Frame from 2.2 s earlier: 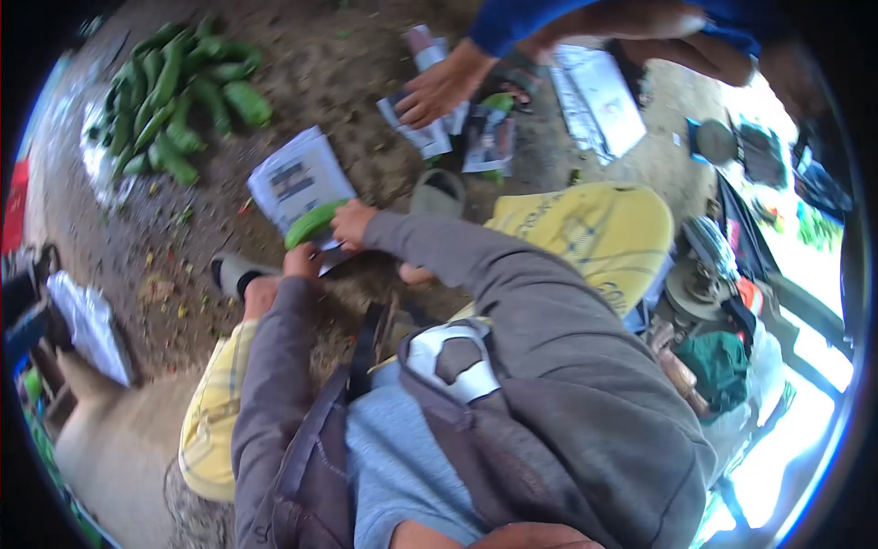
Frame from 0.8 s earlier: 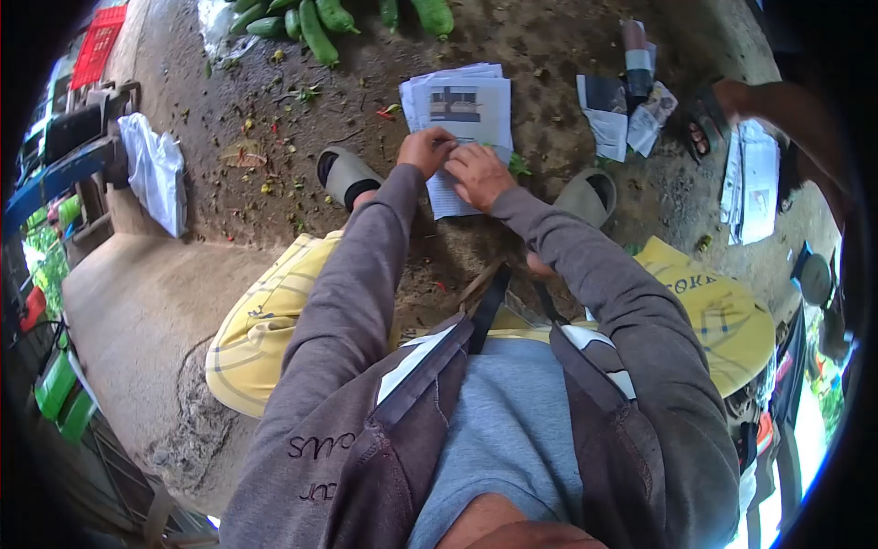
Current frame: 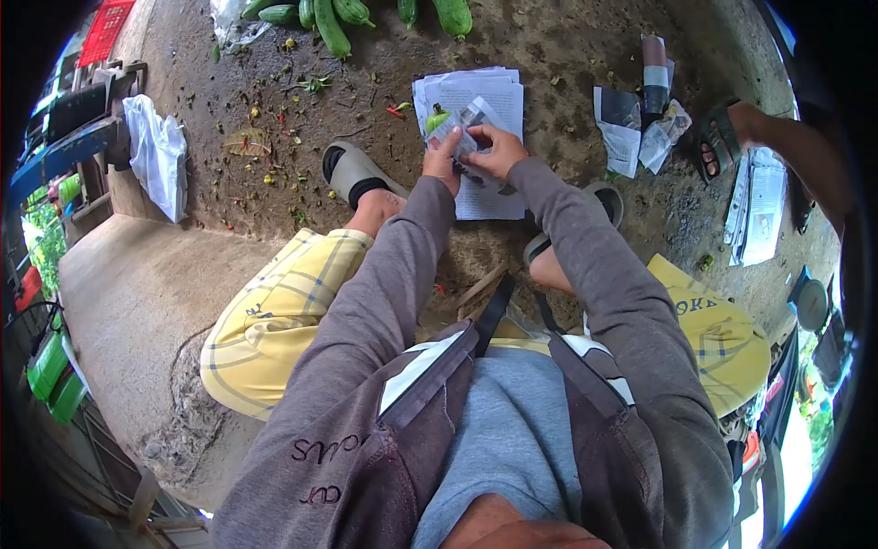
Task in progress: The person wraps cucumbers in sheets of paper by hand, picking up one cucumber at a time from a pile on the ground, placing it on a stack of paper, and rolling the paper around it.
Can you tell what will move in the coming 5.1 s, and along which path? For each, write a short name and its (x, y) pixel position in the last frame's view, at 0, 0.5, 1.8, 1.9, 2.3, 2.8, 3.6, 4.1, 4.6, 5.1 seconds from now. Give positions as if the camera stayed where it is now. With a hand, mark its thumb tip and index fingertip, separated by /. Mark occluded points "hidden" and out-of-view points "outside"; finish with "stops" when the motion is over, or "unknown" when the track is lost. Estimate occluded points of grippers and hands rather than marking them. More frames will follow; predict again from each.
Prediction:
green cucumber: (460, 137) (503, 100) hidden hidden (669, 186) stops
newspaper sheet: (466, 133) (513, 107) hidden hidden (671, 183) stops
thick green cucumber: (453, 14) (453, 14) (424, 3) outside (512, 95) (461, 160) (474, 154) (479, 154) (477, 149) (470, 150)
newspaper sheet: (487, 110) (487, 110) (487, 110) (487, 110) (487, 110) (487, 110) (466, 132) (473, 124) stops
left hand: (455, 129)/(457, 124) (499, 87)/(494, 85) (476, 208)/(479, 145) (476, 208)/(479, 145) (469, 222)/(482, 163) (463, 214)/(463, 207) (463, 161)/(461, 158) (468, 136)/(463, 135) (464, 140)/(460, 141) (461, 133)/(455, 132)
right hand: (463, 157)/(468, 131) (500, 130)/(515, 102) (449, 11)/outside (437, 9)/outside (516, 68)/(509, 65) (463, 169)/(461, 140) (489, 172)/(486, 163) (474, 174)/(464, 160) (501, 151)/(506, 142) (469, 164)/(473, 151)

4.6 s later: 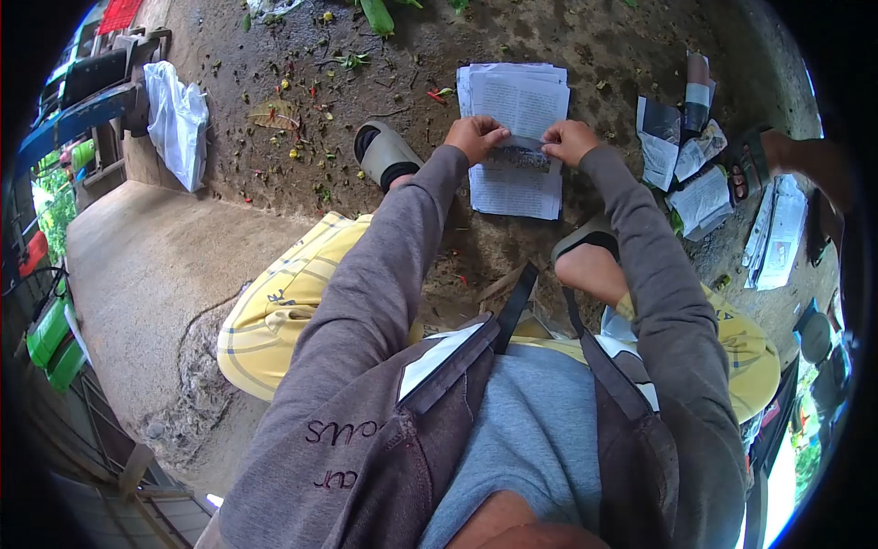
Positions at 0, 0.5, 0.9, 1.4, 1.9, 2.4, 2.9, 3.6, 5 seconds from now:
thick green cucumber: (519, 144) (513, 145) (491, 143) (521, 146) (625, 108) (697, 168) (693, 170) stops
newspaper sheet: (517, 119) (516, 122) (495, 141) (524, 143) (628, 114) (697, 167) (693, 170) (688, 175) (688, 175)
slender green cucumber: outside outside outside outside outside outside outside (504, 142) (511, 149)
left hand: (507, 133)/(502, 134) (505, 126)/(497, 125) (478, 152)/(489, 168) (512, 125)/(516, 125) (604, 122)/(588, 105) (500, 153)/(497, 123) (500, 150)/(497, 124) (500, 220)/(505, 172) (505, 136)/(503, 127)
right hand: (543, 150)/(548, 140) (512, 160)/(517, 146) (508, 158)/(507, 132) (531, 120)/(546, 99) (623, 141)/(643, 107) (687, 124)/(706, 106) outside (539, 168)/(535, 137) (513, 175)/(506, 159)

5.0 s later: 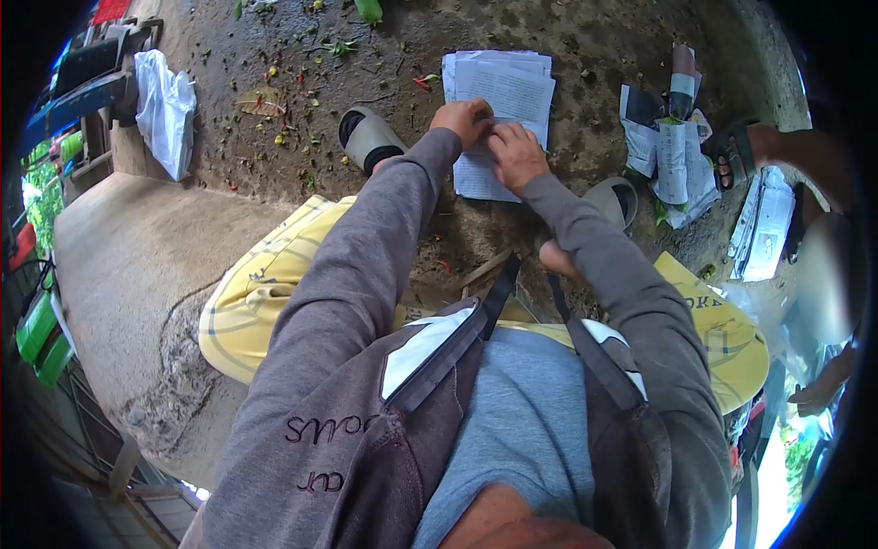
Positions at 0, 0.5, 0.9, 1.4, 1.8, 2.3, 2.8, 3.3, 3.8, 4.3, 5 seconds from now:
slender green cucumber: (494, 133) (482, 122) (516, 91) (725, 109) (721, 108) (716, 108) stops
newspaper sheet: (501, 113) (486, 124) (520, 96) (725, 112) (722, 112) (717, 111) stops
long dark green cucumber: outside outside outside outside outside outside (505, 73) (490, 140) (493, 142) (500, 135) (512, 136)
left hand: (488, 120)/(486, 112) (468, 123)/(479, 133) (516, 81)/(517, 81) (489, 165)/(489, 116) (490, 147)/(492, 120) (492, 147)/(493, 120) (492, 154)/(491, 121) (480, 193)/(488, 174) (487, 182)/(483, 178) (486, 138)/(486, 133) (487, 133)/(490, 128)
right hand: (496, 158)/(489, 142) (486, 136)/(487, 121) (519, 118)/(537, 92) (725, 113)/(738, 117) outside outside (509, 77)/(501, 66) (510, 155)/(503, 130) (522, 183)/(523, 176) (506, 156)/(515, 145) (525, 141)/(526, 136)

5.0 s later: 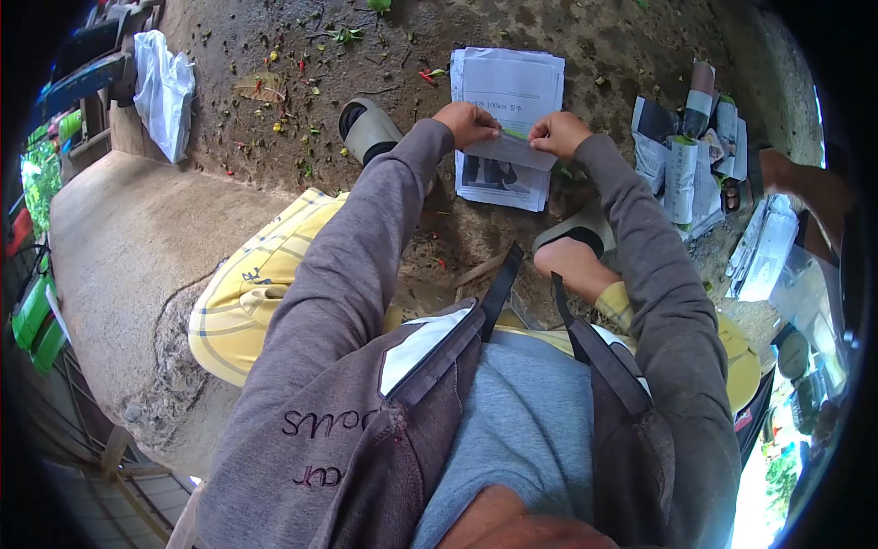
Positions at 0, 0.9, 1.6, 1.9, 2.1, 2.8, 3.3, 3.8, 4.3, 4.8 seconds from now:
long dark green cucumber: (519, 140) (522, 145) (496, 140) (504, 106) (552, 83) (726, 137) hidden hidden hidden hidden
newspaper sheet: (508, 113) (509, 118) (502, 134) (506, 108) (556, 89) (726, 138) hidden hidden hidden hidden
left hand: (493, 136)/(496, 130) (491, 104)/(482, 99) (489, 117)/(494, 118) (516, 96)/(505, 92) (533, 65)/(560, 72) (508, 141)/(490, 98) unknown
right hand: (531, 147)/(533, 141) (502, 151)/(499, 133) (493, 141)/(496, 127) (517, 126)/(527, 102) (556, 119)/(570, 87) (738, 123)/(748, 115) outside outside outside outside

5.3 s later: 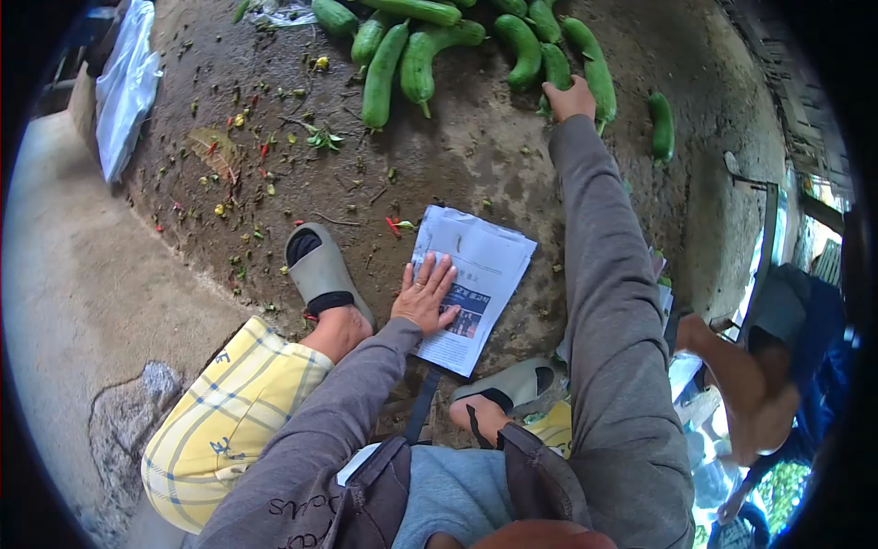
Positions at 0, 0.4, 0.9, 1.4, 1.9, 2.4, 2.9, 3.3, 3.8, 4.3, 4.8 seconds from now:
short dark green cucumber: (661, 126) (661, 126) (651, 130) (470, 259) (449, 293) (447, 320) (451, 317) (446, 304) (438, 305) (480, 295) (664, 289)
newspaper sheet: (468, 288) (468, 288) (468, 288) (468, 288) (468, 288) (456, 279) (458, 281) (459, 273) (434, 298) (473, 277) (658, 273)
small curved green cucumber: (556, 74) (557, 93) stops
right hand: (544, 80)/(573, 77) (630, 104)/(642, 99) (656, 146)/(648, 147) (489, 295)/(491, 263) (467, 318)/(478, 288) (459, 352)/(460, 344) (462, 337)/(473, 335) (448, 322)/(449, 315) (443, 302)/(447, 292) (482, 325)/(495, 295) (650, 298)/(657, 303)

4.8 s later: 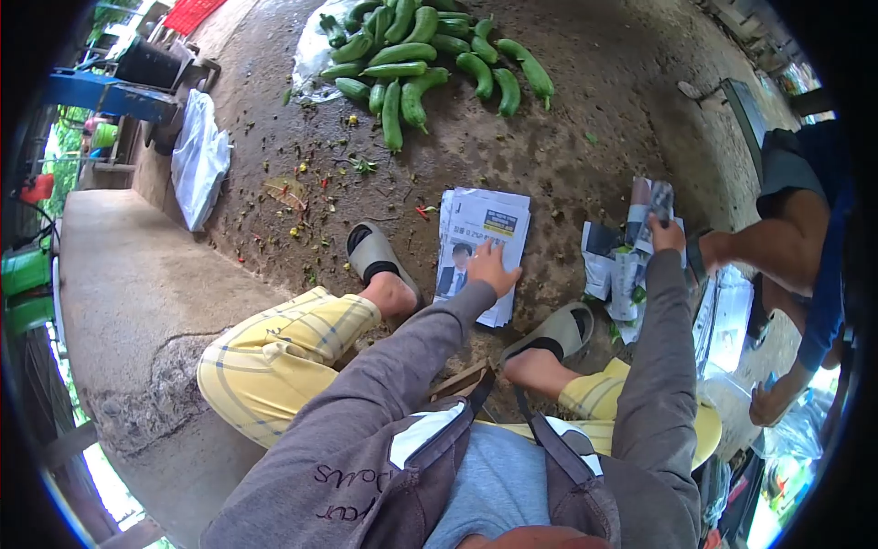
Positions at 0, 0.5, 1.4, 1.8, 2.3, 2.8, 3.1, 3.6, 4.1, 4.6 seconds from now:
pair of ridged green cucumbers: hidden hidden (323, 417) (341, 382) (275, 393) (450, 417) (660, 333) (666, 291) (657, 261) (700, 300)
green cucumber: hidden hidden (301, 418) (301, 418) hidden hidden hidden hidden (326, 381) hidden
left hand: (518, 272)/(499, 243) (481, 296)/(479, 272) (325, 416)/(315, 409) (358, 403)/(339, 399) (281, 396)/(256, 395) (318, 368)/(297, 347) (328, 395)/(308, 377) (326, 387)/(320, 373) (337, 384)/(317, 361) (336, 344)/(318, 321)
right hand: (649, 216)/(662, 223) (652, 222)/(666, 222) (702, 247)/(698, 227) (712, 269)/(708, 252) (420, 501)/(411, 411) (476, 472)/(461, 412) (651, 386)/(647, 337) (673, 318)/(650, 304) (668, 276)/(641, 269) (709, 320)/(681, 299)

